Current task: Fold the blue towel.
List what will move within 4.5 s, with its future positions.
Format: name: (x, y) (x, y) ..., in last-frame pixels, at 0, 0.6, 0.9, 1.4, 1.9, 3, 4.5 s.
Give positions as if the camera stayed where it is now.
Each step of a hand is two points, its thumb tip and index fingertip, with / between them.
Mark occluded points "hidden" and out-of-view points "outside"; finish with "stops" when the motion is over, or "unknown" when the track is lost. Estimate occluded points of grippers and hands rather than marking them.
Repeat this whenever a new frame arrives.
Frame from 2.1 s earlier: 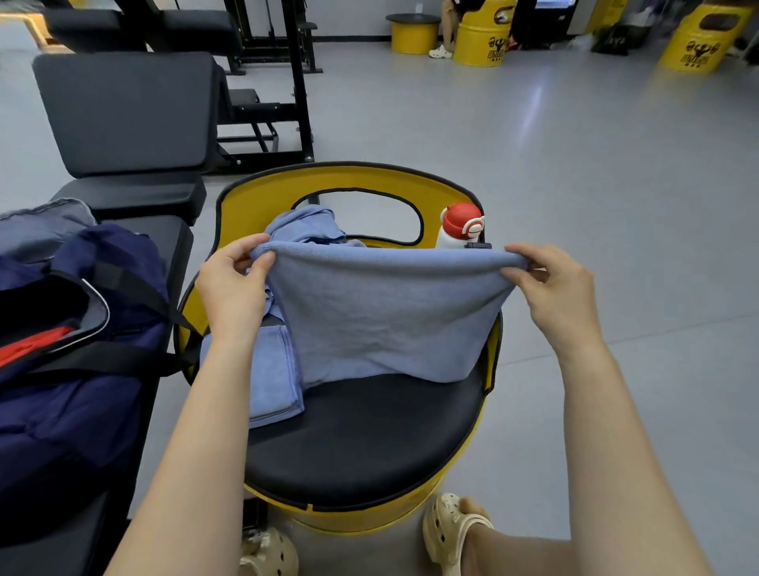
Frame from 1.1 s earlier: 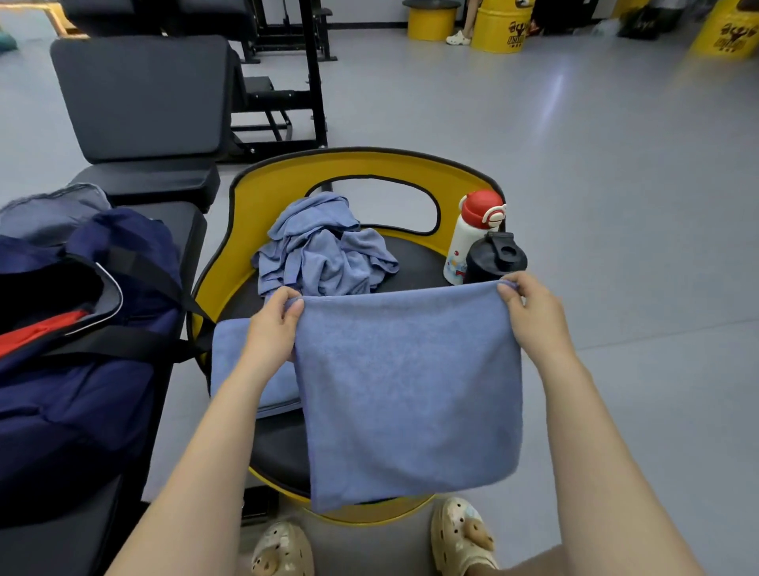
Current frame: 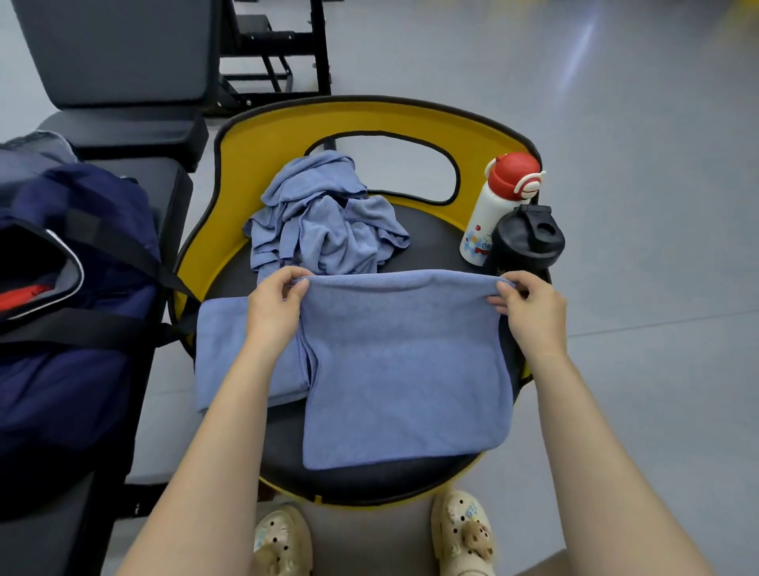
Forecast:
blue towel: (406, 366) (411, 409) (414, 412) (411, 405) (413, 379) (415, 368) (418, 372)
left hand: (301, 277)/(312, 274) (304, 369)/(322, 373) (315, 411)/(331, 418) (338, 383)/(347, 370) (385, 384)/(381, 343) (356, 381)/(376, 348) (398, 384)/(398, 347)
right hand: (503, 285)/(494, 282) (529, 368)/(519, 371) (519, 412)/(515, 415) (487, 384)/(484, 380) (438, 369)/(445, 336) (514, 383)/(476, 337) (422, 380)/(419, 346)

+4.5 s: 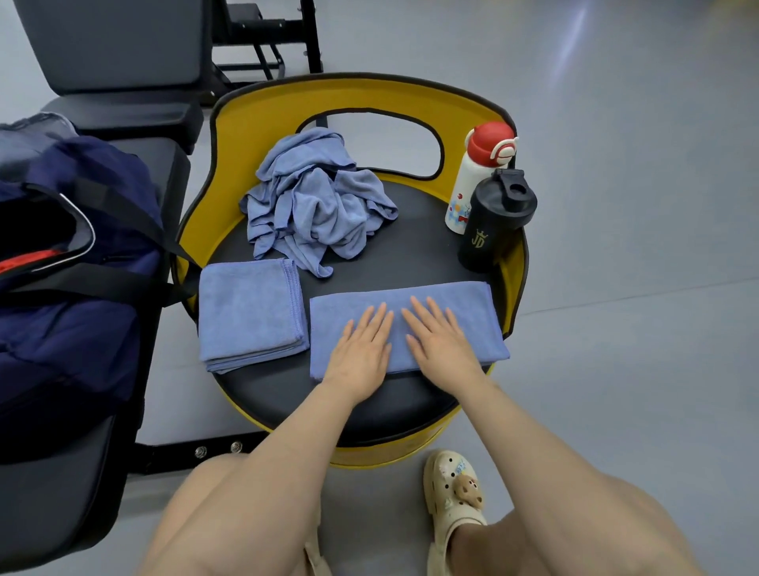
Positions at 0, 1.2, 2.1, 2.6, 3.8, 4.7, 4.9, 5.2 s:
blue towel: (404, 327) (413, 326) (378, 323) (360, 323) (403, 321) stops
left hand: (386, 337)/(386, 305) (352, 290)/(335, 292) (316, 259)/(318, 273) (302, 252)/(302, 266) (359, 352)/(386, 305) (385, 314)/(370, 282) (385, 313)/(370, 281) (384, 327)/(373, 291)
right hand: (408, 333)/(406, 304) (408, 329)/(412, 296) (370, 323)/(384, 294) (341, 307)/(343, 300) (430, 309)/(430, 313) (400, 313)/(408, 283) (400, 313)/(408, 283) (405, 325)/(416, 293)

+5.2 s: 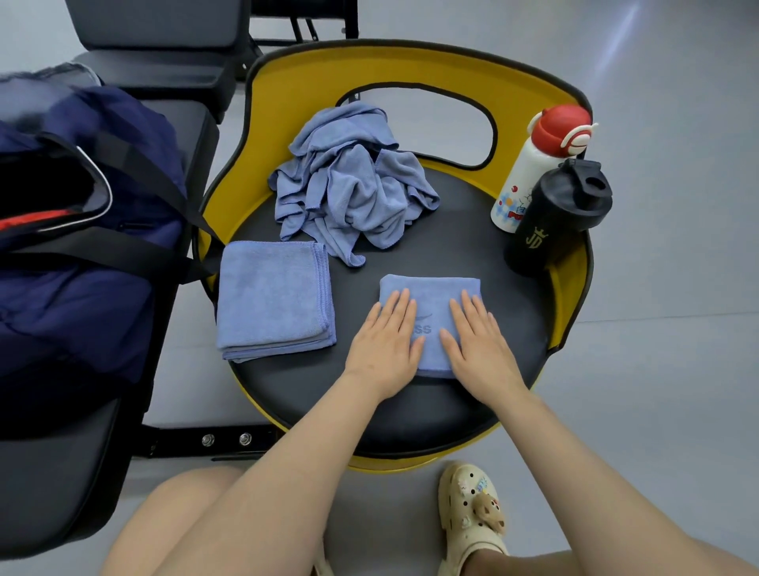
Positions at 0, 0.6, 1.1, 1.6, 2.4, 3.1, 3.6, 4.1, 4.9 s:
blue towel: (431, 323) (386, 299) (382, 294) (384, 291) (384, 291) (384, 291) hidden hidden hidden
blue towel: hidden hidden hidden hidden (349, 166) (329, 103) outside hidden hidden
left hand: (422, 328)/(411, 287) (376, 302)/(360, 266) (369, 293)/(353, 260) (374, 224)/(367, 190) (335, 137)/(322, 121) (325, 14)/(327, 6) outside unknown
right hand: (444, 328)/(458, 293) (395, 299)/(408, 269) (388, 292)/(400, 261) (390, 215)/(404, 186) (349, 130)/(358, 136) outside outside unknown

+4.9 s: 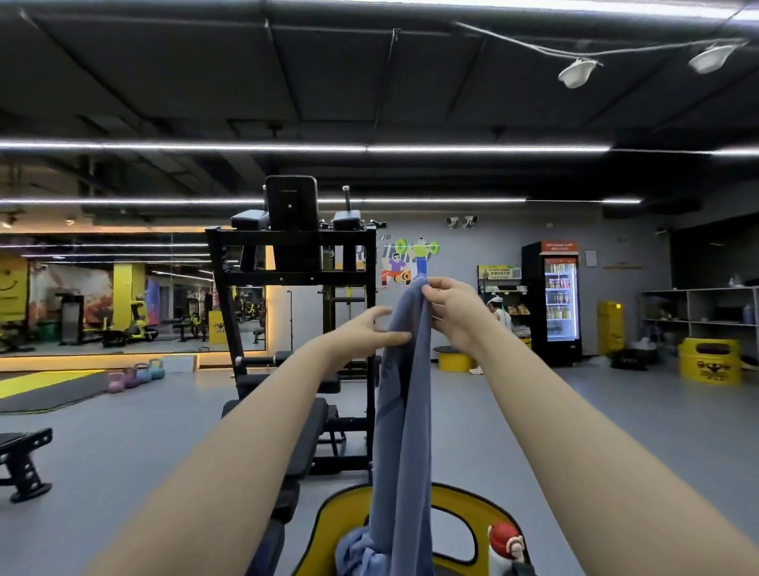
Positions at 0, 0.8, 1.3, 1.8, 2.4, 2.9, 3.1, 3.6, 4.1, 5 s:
blue towel: (403, 433) (423, 474) (382, 482) (401, 488) (404, 539) outside outside outside outside outside
left hand: (412, 339)/(397, 313) (396, 341)/(402, 344) (390, 358)/(383, 357) (323, 351)/(326, 343) (304, 314)/(312, 304) (317, 380)/(318, 371) (321, 413)/(325, 404) (327, 446)/(332, 441) (320, 568)/(328, 565) outside
right hand: (422, 290)/(413, 284) (420, 307)/(407, 323) (412, 329)/(408, 322) (464, 303)/(452, 297) (528, 314)/(514, 304) (517, 377)/(509, 368) (494, 413)/(487, 403) (456, 445)/(452, 443) (449, 565)/(445, 559) outside

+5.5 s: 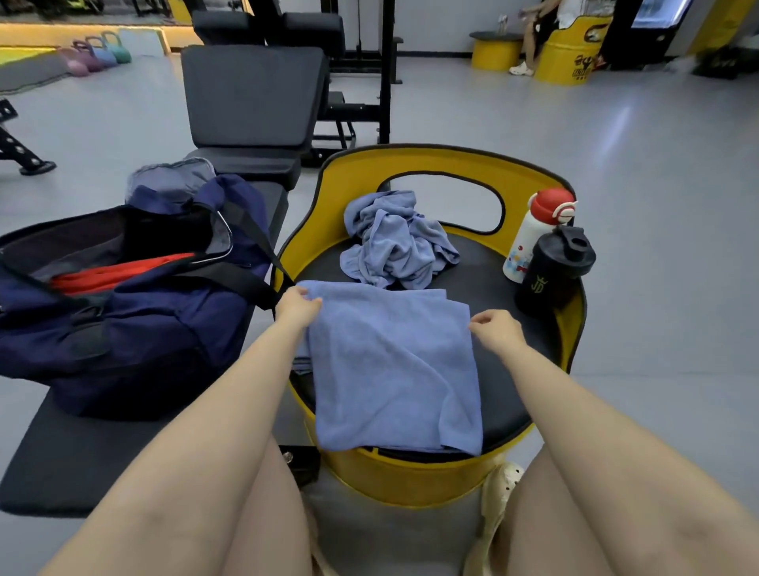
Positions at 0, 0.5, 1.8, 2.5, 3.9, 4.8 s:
blue towel: (395, 373) (394, 372) (426, 329) (421, 320) (387, 372) (382, 364)
left hand: (318, 299)/(303, 290) (323, 289)/(320, 288) (296, 255)/(295, 241) (290, 245)/(292, 221) (303, 336)/(285, 284) (306, 311)/(283, 277)
right hand: (476, 325)/(470, 325) (457, 315)/(464, 314) (560, 259)/(563, 247) (563, 244)/(560, 222) (460, 334)/(469, 279) (440, 308)/(453, 288)

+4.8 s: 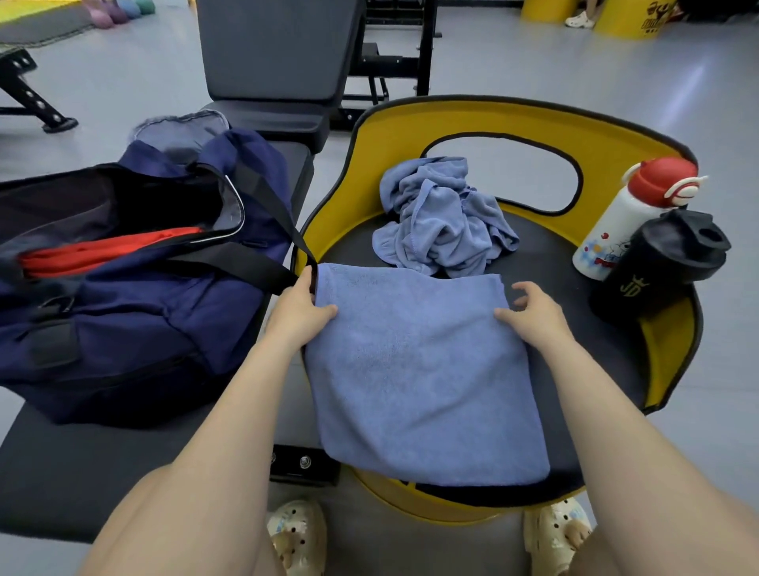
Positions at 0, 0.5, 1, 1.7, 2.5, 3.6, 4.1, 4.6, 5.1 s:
blue towel: (421, 374) (423, 377) (421, 369) (427, 417) (426, 432) (438, 421) (484, 432) (484, 426) (478, 430)
left hand: (332, 305)/(305, 261) (338, 273)/(331, 256) (317, 274)/(323, 268) (308, 389)/(313, 395) (324, 417)/(302, 409) (306, 376)/(310, 372) (353, 397)/(344, 360) (367, 410)/(356, 360) (372, 419)/(358, 427)
right hand: (497, 308)/(513, 283) (486, 293)/(499, 269) (506, 284)/(500, 268) (552, 387)/(535, 383) (538, 442)/(525, 436) (562, 373)/(556, 372) (632, 413)/(621, 364) (588, 416)/(599, 372) (587, 421)/(593, 397)

